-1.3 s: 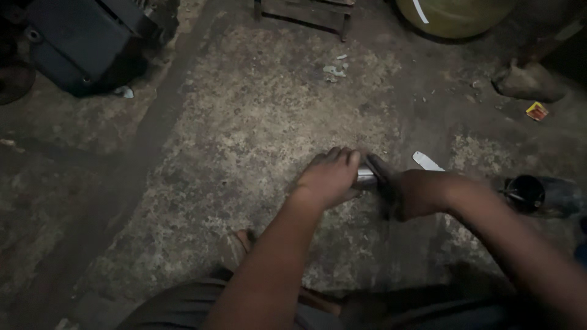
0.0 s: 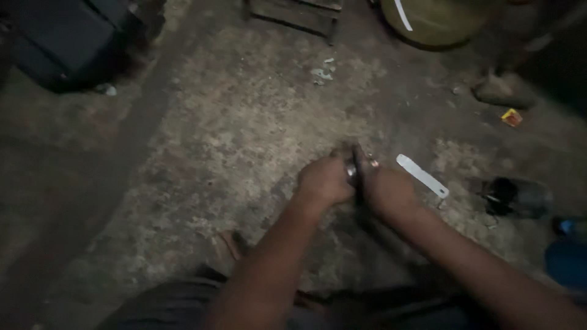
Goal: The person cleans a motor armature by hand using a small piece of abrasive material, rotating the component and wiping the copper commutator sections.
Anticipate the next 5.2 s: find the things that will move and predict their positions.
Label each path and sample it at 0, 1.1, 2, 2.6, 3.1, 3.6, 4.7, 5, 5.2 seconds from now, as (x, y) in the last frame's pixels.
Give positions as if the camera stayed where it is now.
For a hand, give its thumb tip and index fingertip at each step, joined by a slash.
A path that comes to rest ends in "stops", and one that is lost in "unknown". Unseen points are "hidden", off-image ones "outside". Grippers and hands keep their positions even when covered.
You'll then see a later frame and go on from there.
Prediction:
motor armature with copper commutator: (350, 171) (353, 173) (367, 174) (383, 160) (366, 167) (352, 175) (359, 156) stops
small dark piece of sandpaper: (360, 171) (362, 184) (398, 164) (408, 148) (386, 156) (362, 172) (380, 159) (381, 158) (379, 154)
left hand: (349, 187)/(341, 168) (366, 179)/(336, 168) (362, 194)/(356, 162) (390, 182)/(372, 148) (367, 178)/(354, 151) (349, 189)/(341, 161) (373, 168)/(356, 146) (377, 164)/(350, 150) (371, 164)/(340, 133)
right hand: (367, 200)/(362, 162) (365, 230)/(366, 221) (410, 172)/(405, 160) (418, 153)/(398, 142) (390, 162)/(394, 151) (366, 180)/(364, 164) (391, 144)/(373, 149) (388, 157)/(370, 157) (393, 150)/(379, 143)

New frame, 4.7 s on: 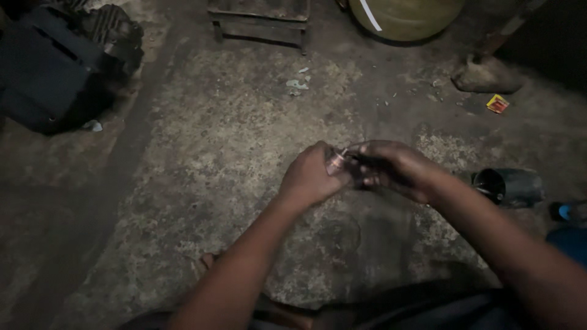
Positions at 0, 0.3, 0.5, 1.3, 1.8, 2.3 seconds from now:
motor armature with copper commutator: (334, 164) (335, 161) (332, 162) (331, 182) stops
small dark piece of sandpaper: (356, 165) (358, 164) (355, 160) (340, 182) (343, 176) (350, 184)
left hand: (348, 176)/(331, 154) (352, 171)/(326, 158) (347, 171)/(315, 143) (337, 190)/(323, 146) (345, 192)/(328, 162) (340, 194)/(334, 169)
right hand: (365, 150)/(349, 156) (363, 163)/(348, 164) (368, 155)/(355, 149) (351, 193)/(336, 172) (353, 202)/(337, 171) (353, 191)/(343, 172)

